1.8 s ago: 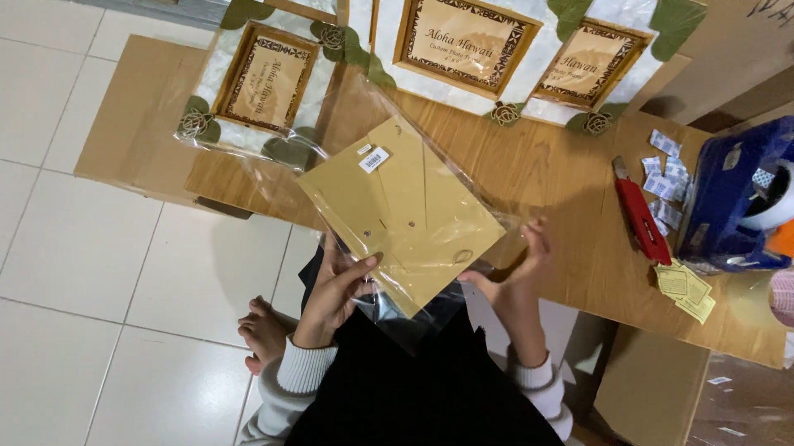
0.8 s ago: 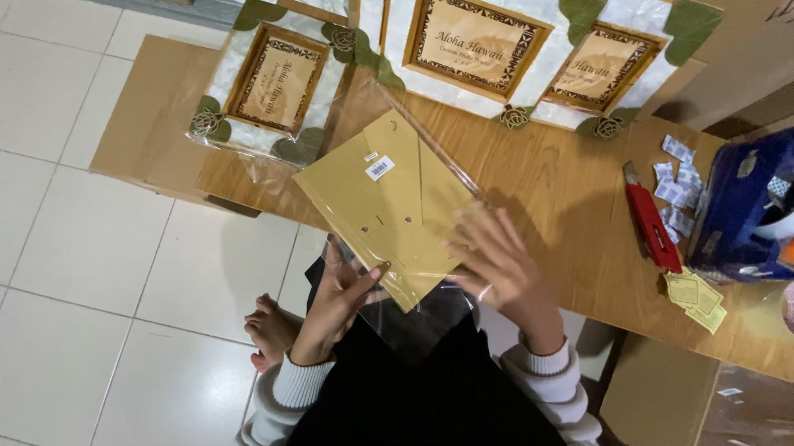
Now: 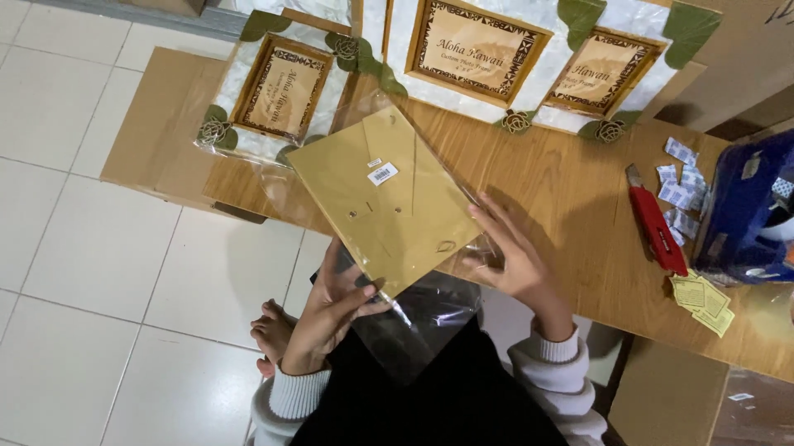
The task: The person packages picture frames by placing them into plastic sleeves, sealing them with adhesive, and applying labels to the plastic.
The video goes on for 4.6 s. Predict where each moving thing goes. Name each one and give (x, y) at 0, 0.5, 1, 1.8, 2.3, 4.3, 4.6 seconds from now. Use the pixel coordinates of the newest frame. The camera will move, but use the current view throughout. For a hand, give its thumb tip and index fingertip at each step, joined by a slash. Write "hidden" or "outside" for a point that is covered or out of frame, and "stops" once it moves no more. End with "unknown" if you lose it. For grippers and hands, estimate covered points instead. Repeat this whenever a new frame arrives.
picture frame with tan backing: (385, 199) (384, 200) (378, 192) (424, 237) (477, 181) (463, 266) (438, 222)
clear plastic sleeve: (390, 225) (389, 225) (386, 222) (421, 283) (483, 143) (494, 282) (468, 234)
left hand: (372, 290)/(340, 228) (375, 277)/(337, 231) (382, 288)/(358, 246) (278, 274)/(355, 280) (309, 240)/(288, 185) (435, 397)/(442, 328) (455, 299)/(468, 295)
right hand: (466, 263)/(467, 209) (462, 246)/(469, 220) (470, 237)/(484, 221) (534, 294)/(510, 276) (617, 131)/(590, 141) (569, 280)/(575, 251) (561, 234)/(575, 215)

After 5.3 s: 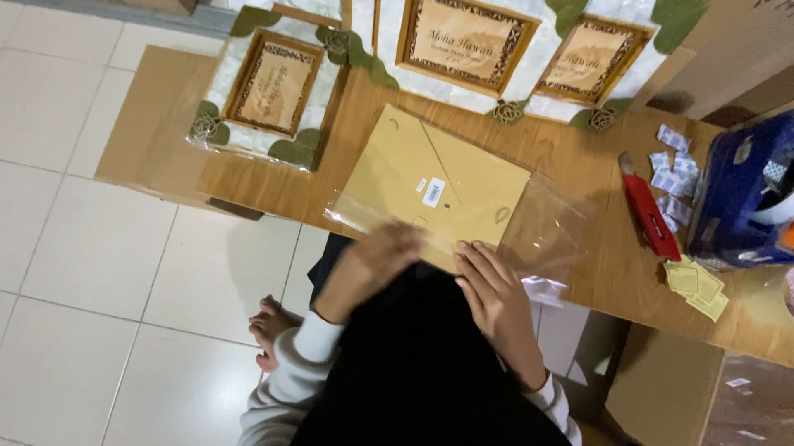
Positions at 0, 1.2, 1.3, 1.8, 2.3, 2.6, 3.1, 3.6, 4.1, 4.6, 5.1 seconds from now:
picture frame with tan backing: (434, 192) (437, 185) (437, 185) (436, 184) (438, 184) (442, 185) (444, 183) stops
clear plastic sleeve: (460, 207) (463, 201) (462, 201) (460, 199) (464, 199) (467, 199) (467, 199) (470, 197) (468, 198) (469, 200) (478, 204)
left hand: (413, 261)/(417, 248) (354, 186)/(340, 174) (348, 190)/(340, 174) (332, 203)/(335, 177) (337, 190)/(341, 173) (355, 182)/(345, 168) (357, 176)/(356, 175) (364, 182)/(355, 169) (367, 183)/(345, 164) (364, 182)/(350, 171) (369, 182)/(359, 171)
right hand: (457, 281)/(452, 257) (448, 268)/(457, 244) (449, 268)/(458, 244) (448, 268)/(457, 248) (449, 269)/(457, 252) (449, 268)/(458, 252) (447, 267)/(458, 252) (454, 264)/(459, 251) (452, 264)/(458, 251) (489, 264)/(494, 245) outside

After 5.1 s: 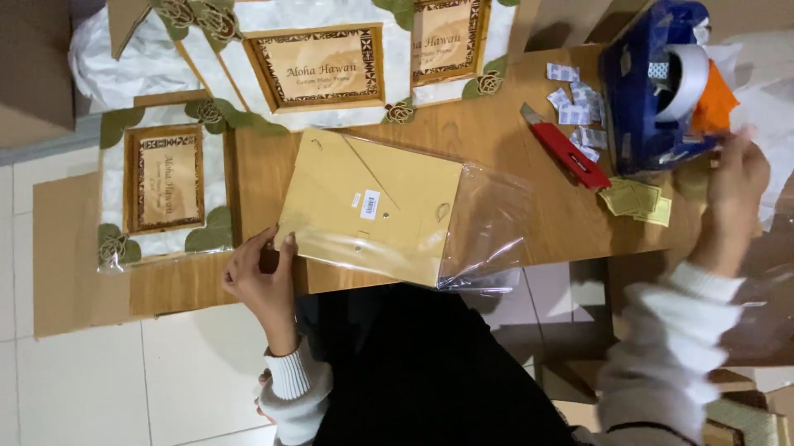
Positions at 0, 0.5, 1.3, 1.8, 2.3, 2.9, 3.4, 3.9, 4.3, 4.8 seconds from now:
picture frame with tan backing: (370, 206) (368, 207) (371, 207) (370, 210) (367, 208) (361, 212) (353, 218) (361, 216) (360, 224) (370, 213)
clear plastic sleeve: (404, 213) (402, 215) (405, 216) (403, 219) (399, 218) (386, 220) (377, 230) (383, 229) (383, 235) (399, 221)
left hand: (290, 238)/(276, 232) (291, 238)/(276, 233) (292, 238)/(279, 231) (290, 238)/(277, 232) (286, 237)/(274, 233) (286, 239)/(258, 234) (285, 242)/(253, 239) (283, 244)/(270, 233) (280, 245)/(274, 231) (282, 247)/(249, 228)
right hand: (750, 128)/(713, 146) (701, 116)/(692, 133) (700, 163)/(680, 183) (691, 168)/(686, 196) (657, 169)/(641, 184) (389, 208)/(382, 216) (270, 220)/(249, 178) (285, 223)/(275, 192) (299, 247)/(290, 239) (493, 238)/(482, 218)

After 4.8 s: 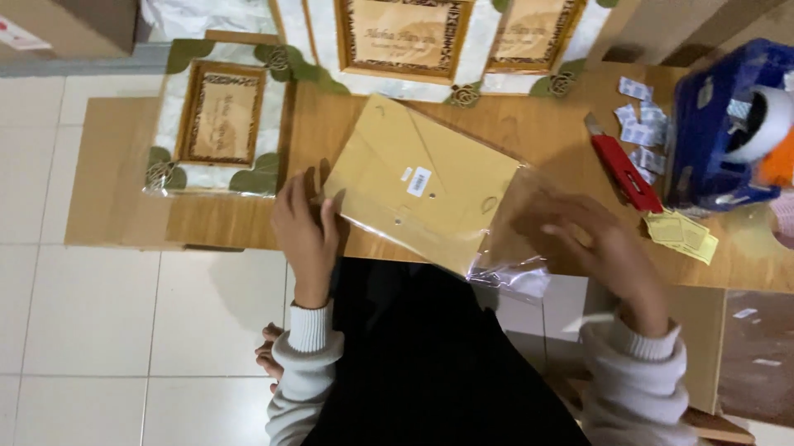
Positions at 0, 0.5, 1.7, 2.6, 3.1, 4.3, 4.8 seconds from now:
picture frame with tan backing: (422, 183) (420, 181) (420, 177) (405, 186) stops
clear plastic sleeve: (448, 197) (449, 195) (448, 191) (436, 196) (430, 194) stops
small white silica gel packet: hidden hidden (650, 154) (555, 242) (495, 239) (476, 219) (457, 199)
left hand: (331, 198)/(303, 173) (399, 227)/(388, 205) (468, 281)/(452, 211) (474, 279)/(441, 217) (476, 290)/(442, 216) (469, 281)/(441, 219) (468, 282)/(441, 220)
right hand: (542, 231)/(535, 209) (558, 254)/(553, 242) (659, 183)/(652, 168) (554, 249)/(552, 220) (514, 254)/(493, 235) (498, 244)/(483, 231) (476, 240)/(466, 207)

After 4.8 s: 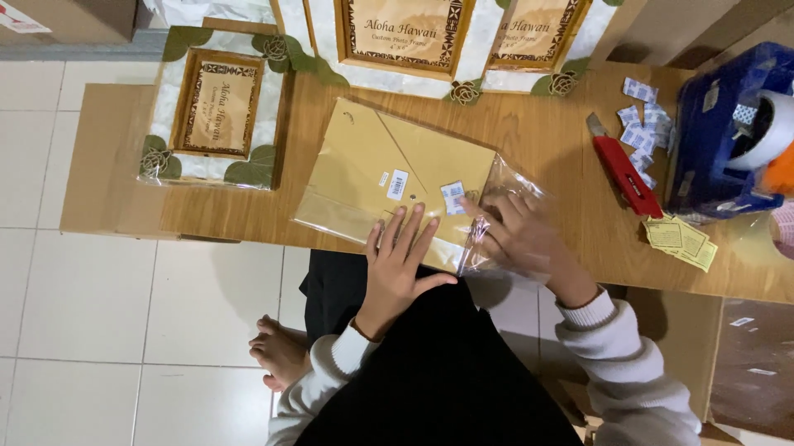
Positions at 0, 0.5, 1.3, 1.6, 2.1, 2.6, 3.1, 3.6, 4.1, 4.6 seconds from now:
small white silica gel packet: (454, 198) (430, 162) stops
small yellow paper label: hidden hidden hidden (665, 231) (665, 232) (588, 232) (581, 237) (544, 228) (494, 223) (471, 211)
right hand: (473, 241)/(464, 207) (471, 219)/(444, 184) (581, 234)/(572, 208) (657, 251)/(673, 234) (660, 247)/(665, 248) (590, 233)/(607, 214) (577, 241)/(588, 232) (533, 239)/(552, 225) (506, 234)/(497, 218) (469, 232)/(463, 210)

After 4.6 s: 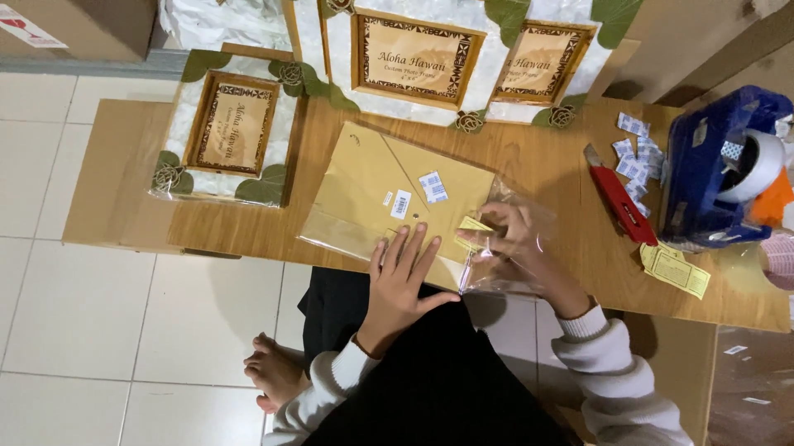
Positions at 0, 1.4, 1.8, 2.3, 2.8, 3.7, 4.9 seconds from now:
picture frame with tan backing: (399, 203) (399, 205) (399, 204) (406, 218) (522, 242) (491, 150) (499, 162)
clear plastic sleeve: (428, 212) (427, 214) (428, 213) (439, 233) (528, 218) (498, 102) (514, 111)
small yellow paper label: (474, 234) (449, 206) (447, 205) (454, 227) hidden hidden hidden
left hand: (466, 298)/(440, 239) (465, 299)/(440, 239) (464, 300)/(440, 241) (431, 298)/(440, 261) (429, 240)/(426, 208) (418, 82)/(406, 13) (439, 106)/(458, 81)
right hand: (472, 255)/(465, 233) (468, 258)/(456, 217) (465, 260)/(451, 213) (576, 250)/(579, 242) (566, 248)/(590, 185) (610, 114)/(614, 66) (637, 129)/(640, 54)

